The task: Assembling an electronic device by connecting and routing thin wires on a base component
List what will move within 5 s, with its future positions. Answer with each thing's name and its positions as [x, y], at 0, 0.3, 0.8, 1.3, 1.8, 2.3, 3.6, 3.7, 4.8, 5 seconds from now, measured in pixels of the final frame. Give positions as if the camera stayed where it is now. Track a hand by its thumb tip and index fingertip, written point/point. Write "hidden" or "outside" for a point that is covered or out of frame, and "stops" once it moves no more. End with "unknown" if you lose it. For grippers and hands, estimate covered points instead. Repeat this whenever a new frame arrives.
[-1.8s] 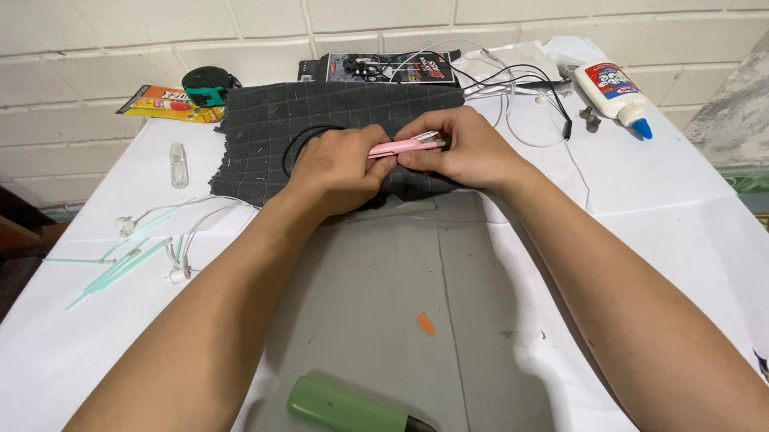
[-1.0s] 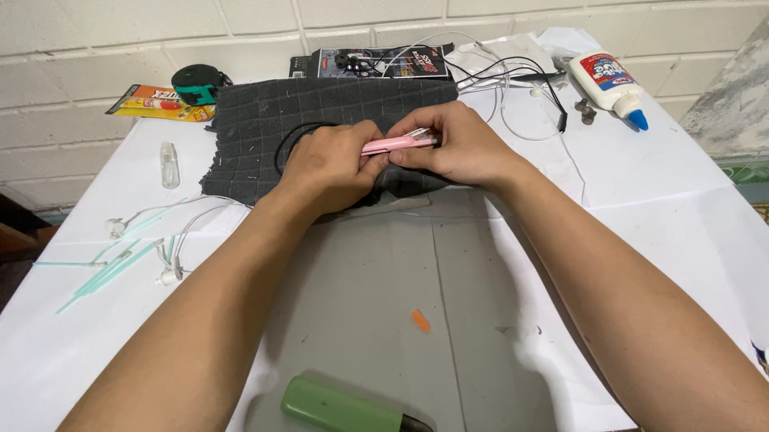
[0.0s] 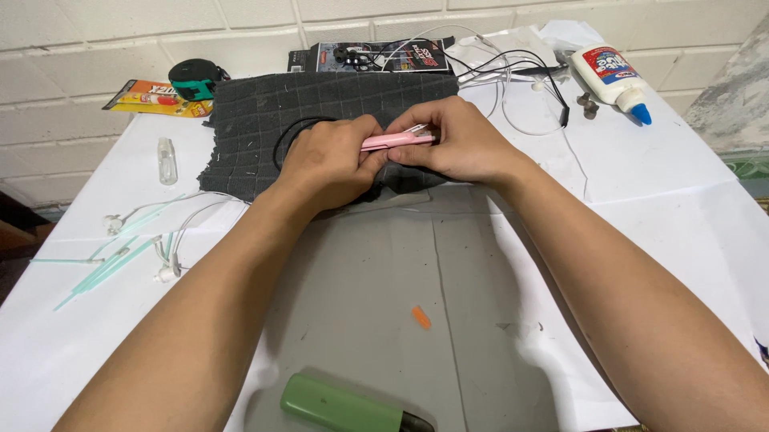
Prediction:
pink craft knife: [380, 142] [379, 142] [380, 142] [380, 142] [380, 142] [381, 143] [383, 124] [379, 120] [380, 111] [388, 116]
small white plastic connector casing: [416, 128] [416, 128] [416, 128] [415, 128] [414, 130] [416, 131] [437, 99] [438, 95] [430, 78] [433, 72]
left hand: [381, 156]/[377, 146] [381, 155]/[378, 145] [380, 157]/[377, 145] [380, 157]/[377, 146] [382, 157]/[376, 147] [384, 156]/[377, 146] [380, 128]/[370, 143] [375, 125]/[368, 141] [374, 118]/[362, 135] [383, 123]/[368, 139]
right hand: [390, 157]/[386, 136] [390, 157]/[386, 137] [391, 156]/[385, 135] [391, 157]/[385, 137] [391, 159]/[385, 138] [396, 154]/[388, 138] [426, 99]/[419, 88] [431, 98]/[422, 84] [433, 81]/[420, 68] [435, 80]/[423, 62]

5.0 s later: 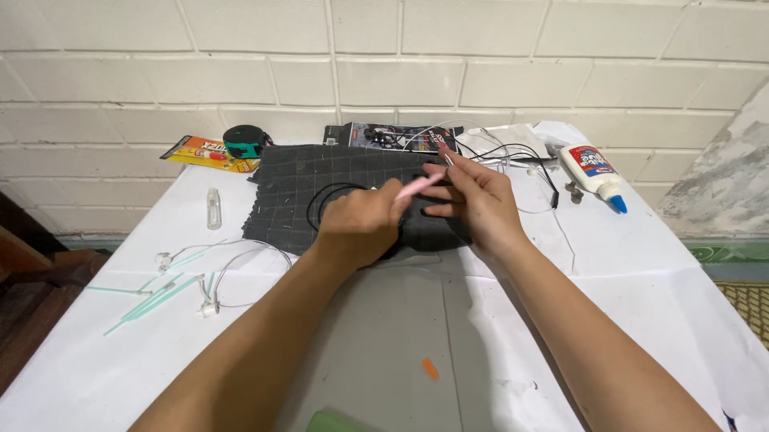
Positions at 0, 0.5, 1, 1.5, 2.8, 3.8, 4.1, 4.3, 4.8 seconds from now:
pink craft knife: [408, 190] [402, 182] [414, 197] [410, 186] [407, 233] [411, 234] [409, 230] [408, 220] [407, 218]
small white plastic connector casing: [448, 160] [440, 159] [450, 178] [452, 172] [444, 194] [448, 197] [446, 201] [447, 205] [445, 211]
left hand: [404, 195]/[389, 206] [400, 186]/[388, 198] [412, 202]/[393, 211] [405, 193]/[388, 203] [440, 222]/[433, 235] [439, 225]/[451, 209] [432, 218]/[446, 208] [433, 206]/[447, 190] [431, 207]/[442, 193]
right hand: [450, 166]/[440, 150] [444, 175]/[430, 165] [455, 166]/[432, 178] [447, 167]/[438, 169] [444, 182]/[439, 174] [446, 180]/[432, 182] [444, 181]/[431, 189] stops

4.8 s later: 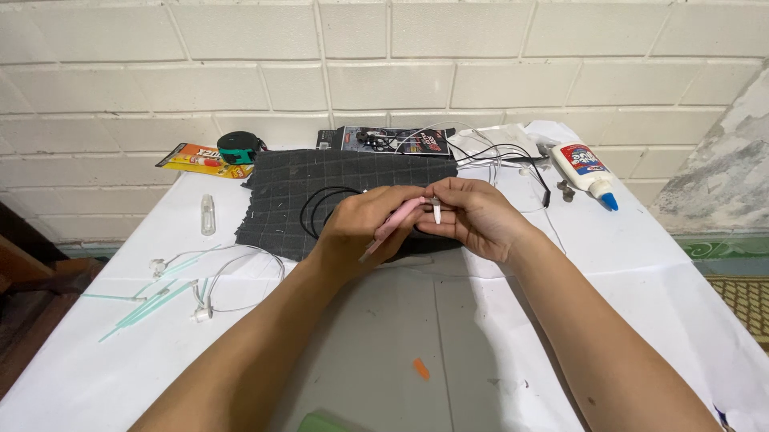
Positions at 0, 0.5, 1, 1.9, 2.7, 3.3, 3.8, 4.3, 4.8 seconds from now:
pink craft knife: [395, 221] [393, 225] [393, 219] [404, 233] [415, 249] [418, 251] [411, 246] [407, 233] [396, 222]
small white plastic connector casing: [436, 212] [436, 210] [433, 218] [446, 201] [454, 210] [451, 205] [442, 207] [449, 207] [444, 221]
left hand: [419, 209]/[429, 194] [418, 211]/[428, 205] [405, 207]/[413, 199] [421, 231]/[437, 208] [438, 246]/[454, 225] [435, 251]/[447, 231] [434, 244]/[446, 228] [439, 231]/[445, 219] [424, 217]/[433, 206]
right hand: [435, 185]/[425, 195] [434, 187]/[421, 193] [423, 195]/[412, 199] [445, 179]/[432, 179] [436, 178]/[432, 177] [436, 178]/[437, 183] [440, 188]/[440, 194] [447, 187]/[446, 192] [440, 194]/[438, 203]

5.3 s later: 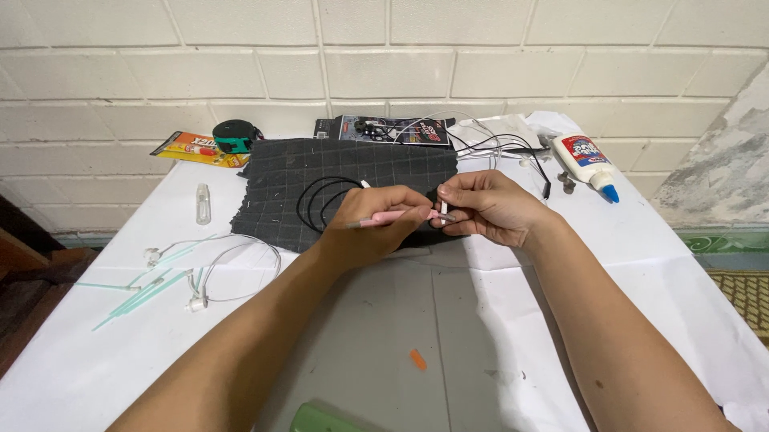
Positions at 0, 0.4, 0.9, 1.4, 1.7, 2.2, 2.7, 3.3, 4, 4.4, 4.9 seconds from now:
pink craft knife: [392, 216] [393, 215] [415, 239] [420, 258] [423, 260] [428, 263] [414, 252] [355, 198] [365, 191] [372, 197] [296, 224]
small white plastic connector casing: [443, 210] [449, 213] [457, 217] [457, 216] [463, 220] [467, 221] [467, 225] [421, 192] [418, 189] [423, 194] [417, 181]
dark gray checked cloth: [344, 187] [344, 187] [344, 187] [344, 187] [344, 187] [344, 187] [344, 187] [344, 187] [344, 187] [344, 187] [322, 180]
left hand: [419, 211]/[426, 207] [427, 204]/[434, 191] [438, 229]/[452, 220] [430, 246]/[439, 250] [439, 236]/[439, 243] [441, 231]/[431, 240] [440, 213]/[424, 231] [365, 189]/[376, 180] [373, 181]/[376, 191] [386, 185]/[381, 192] [441, 214]/[406, 179]
right hand: [438, 190]/[434, 200] [441, 187]/[439, 198] [446, 193]/[446, 203] [450, 199]/[450, 208] [452, 203]/[453, 212] [455, 208]/[457, 215] [451, 207]/[452, 215] [432, 176]/[429, 169] [426, 186]/[427, 162] [436, 197]/[436, 195] [443, 159]/[441, 163]

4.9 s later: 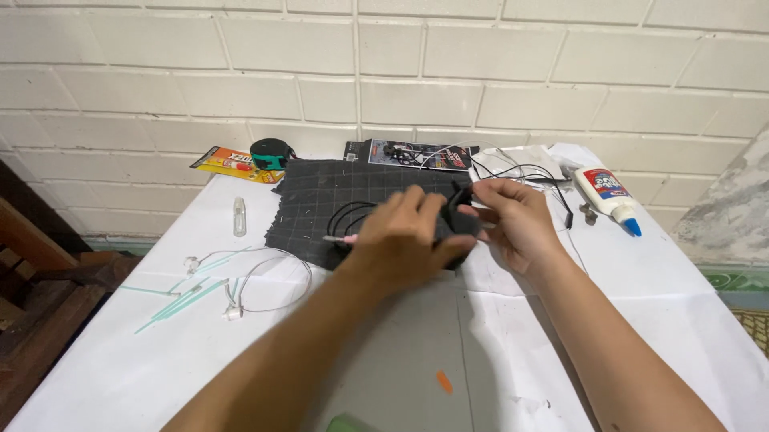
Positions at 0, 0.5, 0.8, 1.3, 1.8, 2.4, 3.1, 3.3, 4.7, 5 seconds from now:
small white plastic connector casing: [446, 205] [441, 192] [440, 196] [438, 204] [437, 211] [438, 207] [429, 191] [425, 186] hidden hidden
dark gray checked cloth: [364, 202] [359, 199] [358, 201] [367, 200] [364, 200] [372, 188] stops
thin white cable: [519, 176] [519, 176] [519, 176] [519, 176] [519, 176] [519, 176] [519, 176] [529, 195] [571, 158] [601, 97]
left hand: [474, 239]/[438, 204] [419, 197]/[428, 186] [426, 213]/[438, 194] [423, 217]/[433, 202] [420, 201]/[426, 186] [405, 185]/[409, 177] [423, 187]/[431, 179] [425, 183]/[428, 173] [446, 215]/[461, 207] [435, 199]/[458, 188]
right hand: [474, 186]/[471, 189] [446, 204]/[445, 206] [443, 219]/[442, 219] [440, 223]/[440, 231] [444, 217]/[446, 233] [449, 219]/[445, 221] [541, 220]/[588, 225] [571, 226]/[564, 222] [608, 134]/[601, 136] [596, 138]/[586, 136]

